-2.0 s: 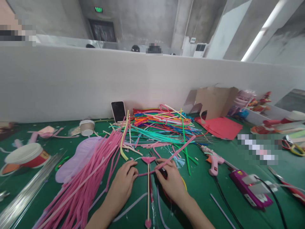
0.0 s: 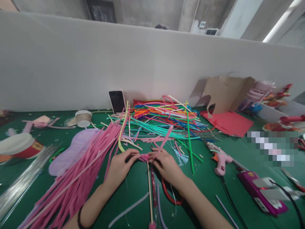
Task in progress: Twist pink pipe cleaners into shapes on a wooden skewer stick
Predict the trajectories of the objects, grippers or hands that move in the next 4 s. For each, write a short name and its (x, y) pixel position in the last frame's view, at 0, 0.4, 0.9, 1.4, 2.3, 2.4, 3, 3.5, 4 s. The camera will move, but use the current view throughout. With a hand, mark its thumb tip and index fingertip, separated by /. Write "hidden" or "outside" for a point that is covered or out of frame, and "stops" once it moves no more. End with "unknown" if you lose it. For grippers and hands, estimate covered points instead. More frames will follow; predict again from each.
wooden skewer with pink decorations and clear loop: (151, 206) (151, 204) (148, 205) (148, 205) (147, 215) (145, 217) (147, 220) stops
pink pipe cleaner: (162, 146) (166, 155) (166, 159) (165, 152) (155, 155) (146, 168) (114, 157) (120, 180) (116, 158)
left hand: (140, 155)/(140, 155) (136, 161)/(139, 155) (139, 159)/(140, 159) (142, 158)/(144, 161) (146, 158)/(146, 158) (147, 158)/(147, 158) (148, 160)/(148, 160) (147, 160)/(147, 159) (147, 160)/(145, 160)
right hand: (152, 161)/(147, 161) (151, 163)/(148, 163) (151, 164)/(148, 164) (150, 162)/(147, 161) (152, 160)/(148, 161) (152, 160)/(148, 159) (153, 162)/(145, 155) (149, 163)/(145, 155) (148, 164)/(144, 160)

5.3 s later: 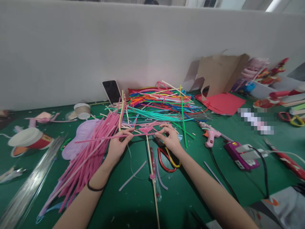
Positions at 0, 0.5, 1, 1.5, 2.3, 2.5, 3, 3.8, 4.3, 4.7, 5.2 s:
wooden skewer with pink decorations and clear loop: (152, 172) (154, 181) (149, 187) (149, 191) (149, 190) (145, 195) (144, 198) (139, 198) (141, 200) stops
pink pipe cleaner: (117, 137) (115, 143) (110, 150) (108, 166) (105, 157) (97, 170) (101, 175) (94, 175) (97, 172) (98, 180) (99, 180)
left hand: (134, 135)/(132, 137) (140, 140)/(138, 141) (146, 147)/(144, 138) (143, 149)/(145, 138) (140, 148)/(143, 144) (142, 140)/(145, 141) (145, 149)/(145, 148) (140, 143)/(141, 148) (140, 141)/(141, 150) (142, 155)/(142, 151) (142, 154)/(146, 151)
right hand: (156, 133)/(158, 135) (149, 144)/(147, 135) (149, 147)/(146, 139) (148, 149)/(144, 141) (148, 148)/(148, 142) (146, 151)/(145, 145) (149, 143)/(148, 139) (143, 148)/(144, 147) (143, 154)/(144, 150) (143, 148)/(145, 152) (144, 148)/(146, 149)

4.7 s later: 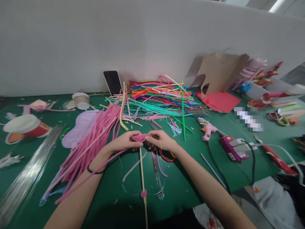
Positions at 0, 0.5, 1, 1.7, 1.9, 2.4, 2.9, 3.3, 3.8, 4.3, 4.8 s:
pink pipe cleaner: (101, 167) (102, 167) (101, 167) (101, 166) (100, 166) (99, 164) (97, 163) (96, 163) (95, 166) stops
left hand: (144, 145)/(143, 142) (144, 144)/(147, 142) (144, 143)/(147, 142) (145, 143)/(144, 145) (145, 140)/(143, 144) (143, 138)/(143, 141) (143, 138)/(142, 142) (143, 137)/(141, 142) (145, 138)/(142, 143) stops

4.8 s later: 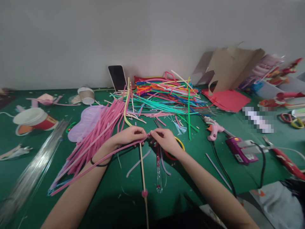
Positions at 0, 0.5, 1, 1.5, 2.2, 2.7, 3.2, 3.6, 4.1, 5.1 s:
wooden skewer with pink decorations and clear loop: (144, 184) (144, 185) (145, 185) (146, 185) (149, 179) (150, 181) (152, 179) (152, 180) (152, 181) (155, 182)
pink pipe cleaner: (99, 162) (98, 163) (98, 162) (107, 169) (106, 159) (105, 157) (122, 164) (113, 162) (106, 162) (129, 120)
left hand: (149, 136)/(146, 141) (149, 137)/(147, 141) (149, 136)/(147, 140) (151, 137)/(148, 142) (149, 134)/(147, 133) (149, 134)/(148, 134) (151, 140)/(154, 130) (150, 140)/(150, 134) (151, 140)/(151, 136) (133, 120)/(133, 120)
right hand: (150, 133)/(149, 138) (147, 134)/(148, 138) (149, 133)/(150, 140) (151, 138)/(151, 140) (152, 138)/(153, 136) (150, 142)/(149, 133) (153, 138)/(152, 133) (153, 139)/(151, 134) (153, 139)/(151, 134) (156, 139)/(155, 136)

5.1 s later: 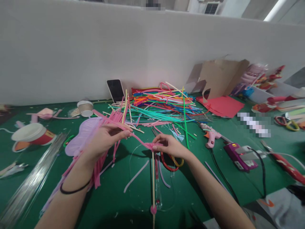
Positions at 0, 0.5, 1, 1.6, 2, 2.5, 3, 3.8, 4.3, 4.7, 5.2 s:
wooden skewer with pink decorations and clear loop: (153, 196) (154, 193) (151, 188) (150, 188) (150, 189) (150, 191) (147, 186) (132, 107) (111, 143) (135, 140) (121, 138)
pink pipe cleaner: (126, 131) (125, 164) (130, 174) (130, 170) (139, 179) (142, 152) (134, 153) (162, 101) (133, 133) (155, 139) (160, 136)
left hand: (130, 131)/(130, 132) (115, 123)/(111, 117) (131, 164)/(128, 169) (142, 166)/(133, 171) (147, 180)/(144, 183) (147, 158)/(142, 165) (140, 151)/(135, 145) (137, 136)/(135, 129) (138, 140)/(140, 145) (151, 152)/(148, 166) (139, 147)/(141, 157)
right hand: (153, 150)/(153, 146) (154, 142)/(153, 141) (155, 140)/(155, 139) (155, 140)/(154, 140) (155, 140)/(154, 140) (155, 141)/(154, 140) (160, 136)/(159, 135) (166, 127)/(166, 125) (148, 141)/(147, 141) (153, 146)/(148, 150) (153, 145)/(151, 146)

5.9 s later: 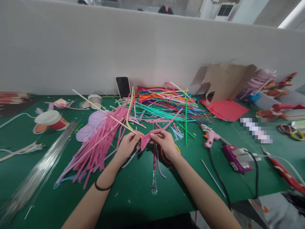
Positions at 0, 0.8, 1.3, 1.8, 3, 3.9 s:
wooden skewer with pink decorations and clear loop: (117, 120) (104, 124) (104, 122) (107, 122) (117, 127) (113, 129)
pink pipe cleaner: (165, 127) (170, 127) (166, 123) (174, 133) (126, 130) (128, 135)
left hand: (142, 134)/(144, 138) (144, 137)/(144, 139) (142, 136)/(142, 138) (145, 138)/(144, 140) (146, 138)/(148, 142) (148, 140)/(146, 145)

